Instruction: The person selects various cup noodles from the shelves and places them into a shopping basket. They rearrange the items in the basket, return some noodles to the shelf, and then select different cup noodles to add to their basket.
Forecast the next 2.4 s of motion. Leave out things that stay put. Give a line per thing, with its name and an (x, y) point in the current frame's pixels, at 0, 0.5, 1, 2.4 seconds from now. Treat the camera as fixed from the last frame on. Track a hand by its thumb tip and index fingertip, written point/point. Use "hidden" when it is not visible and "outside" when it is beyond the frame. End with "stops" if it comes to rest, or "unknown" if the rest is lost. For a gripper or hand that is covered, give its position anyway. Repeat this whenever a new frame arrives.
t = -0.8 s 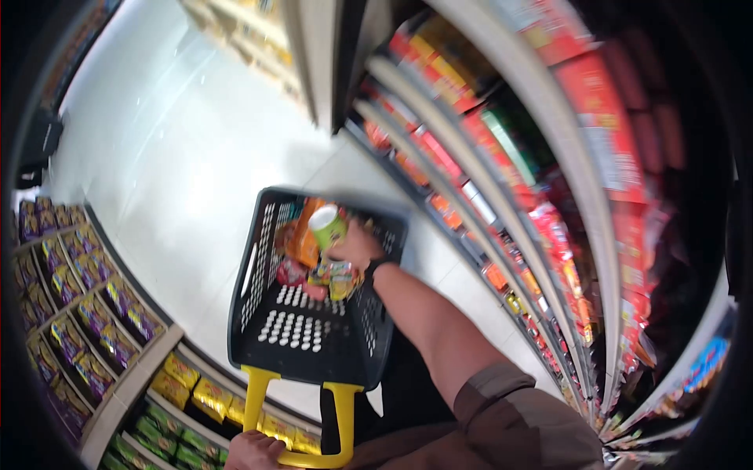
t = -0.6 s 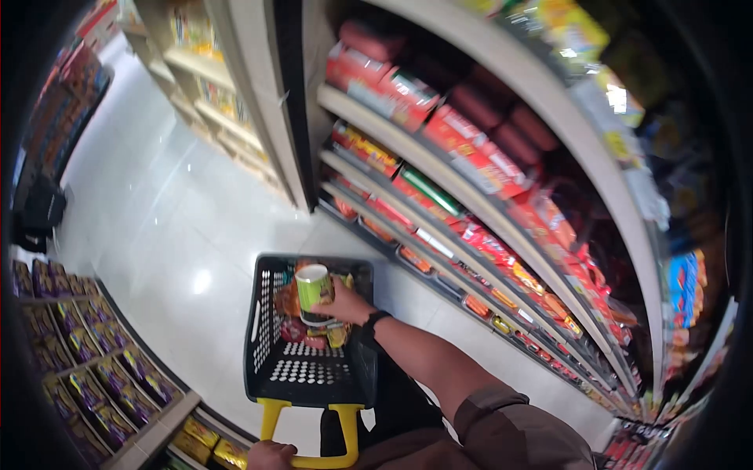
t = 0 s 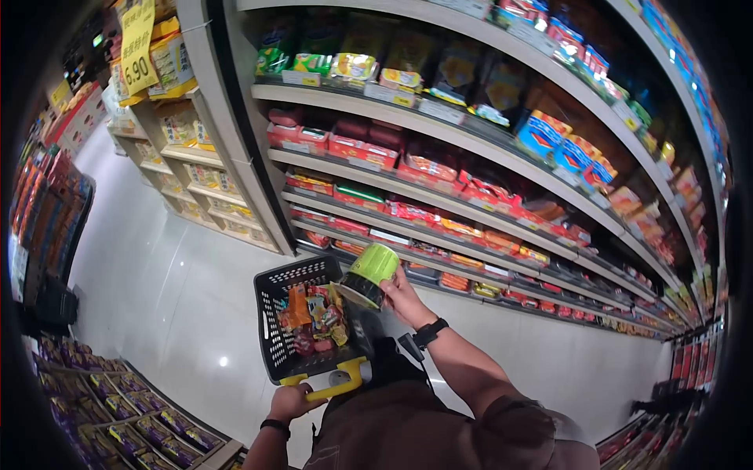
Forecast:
green and black noodle cup: (369, 275) (383, 288) (351, 298) (303, 290)
left hand: (326, 402)/(308, 394) (326, 402)/(311, 395) (318, 392)/(309, 398) (318, 385)/(304, 393)
right hand: (380, 281)/(384, 259) (388, 297)/(405, 267) (349, 301)/(365, 278) (325, 316)/(324, 312)

